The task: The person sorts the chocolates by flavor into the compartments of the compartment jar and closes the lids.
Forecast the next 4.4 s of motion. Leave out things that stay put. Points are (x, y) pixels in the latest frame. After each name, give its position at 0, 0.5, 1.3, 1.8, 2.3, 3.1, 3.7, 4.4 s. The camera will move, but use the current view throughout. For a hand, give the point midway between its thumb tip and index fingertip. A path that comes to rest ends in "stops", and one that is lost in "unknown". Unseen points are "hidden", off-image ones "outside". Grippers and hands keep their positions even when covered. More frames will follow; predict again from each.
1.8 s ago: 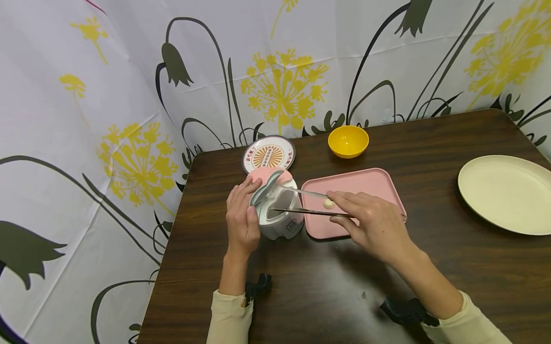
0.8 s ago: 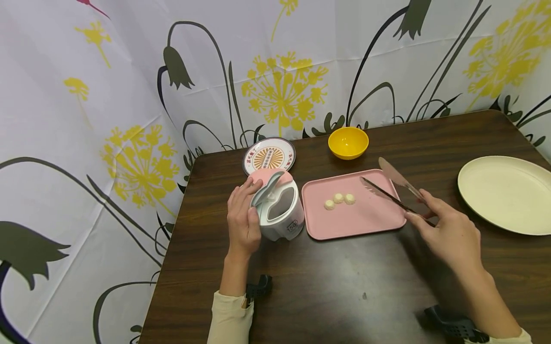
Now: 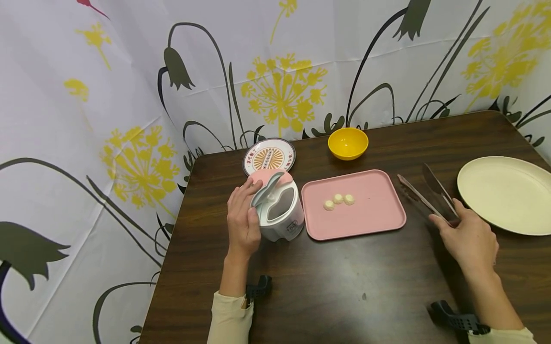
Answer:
right hand: (429, 206) (427, 207) (427, 207) (429, 206) (416, 193) (294, 190) (272, 181) (274, 182)

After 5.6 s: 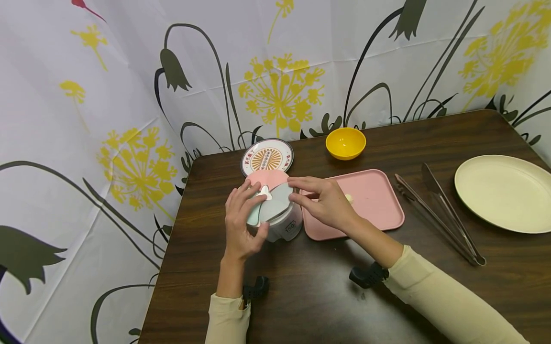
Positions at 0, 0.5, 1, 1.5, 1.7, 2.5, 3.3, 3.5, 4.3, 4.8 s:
right hand: (279, 190) (280, 193) (280, 194) (280, 196) (277, 202) (271, 214) (271, 214) (274, 211) (278, 200) (279, 191)

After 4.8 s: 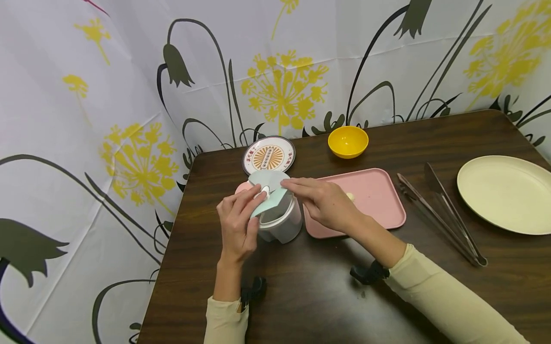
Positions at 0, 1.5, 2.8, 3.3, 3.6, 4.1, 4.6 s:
right hand: (281, 189) (278, 180) (351, 196) (422, 198) (427, 205) stops

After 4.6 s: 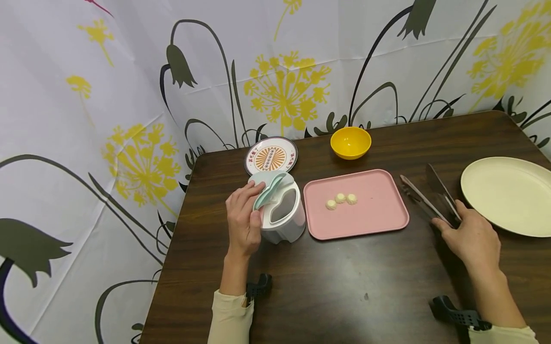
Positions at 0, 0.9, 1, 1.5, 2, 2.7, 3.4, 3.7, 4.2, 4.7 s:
metal tongs: (444, 210) (443, 202) (434, 202) (394, 209) (392, 211) (394, 209) (377, 200) (351, 208) (336, 212) (337, 211)
round white chocolate: (351, 199) (351, 199) (351, 199) (351, 199) (351, 199) (354, 199) (329, 186) (302, 194) (288, 200) hidden
right hand: (431, 208) (426, 201) (416, 202) (376, 208) (374, 210) (378, 208) (363, 201) (339, 208) (322, 214) (321, 212)

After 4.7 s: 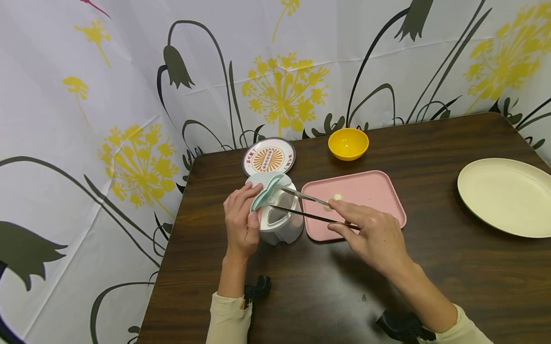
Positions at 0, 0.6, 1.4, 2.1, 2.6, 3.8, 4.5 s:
metal tongs: (333, 214) (350, 204) (372, 209) (372, 209) (375, 209) (350, 203) (332, 213)
round white chocolate: (337, 198) (337, 198) (337, 198) (337, 198) (338, 196) (305, 187) (288, 199)
right hand: (318, 213) (338, 205) (354, 206) (355, 207) (358, 206) (339, 203) (317, 213)

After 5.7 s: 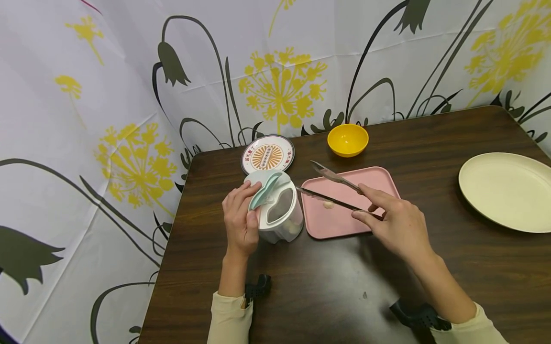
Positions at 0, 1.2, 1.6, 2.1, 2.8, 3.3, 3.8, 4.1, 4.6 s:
metal tongs: (360, 201) (363, 210) (363, 210) (367, 207) (353, 203) (337, 210) (328, 213) stops
round white chocolate: (328, 204) (328, 202) (329, 202) (330, 198) (308, 187) (291, 196) (284, 201) hidden hidden
right hand: (344, 200) (347, 210) (346, 209) (351, 206) (341, 203) (324, 211) (316, 213) stops

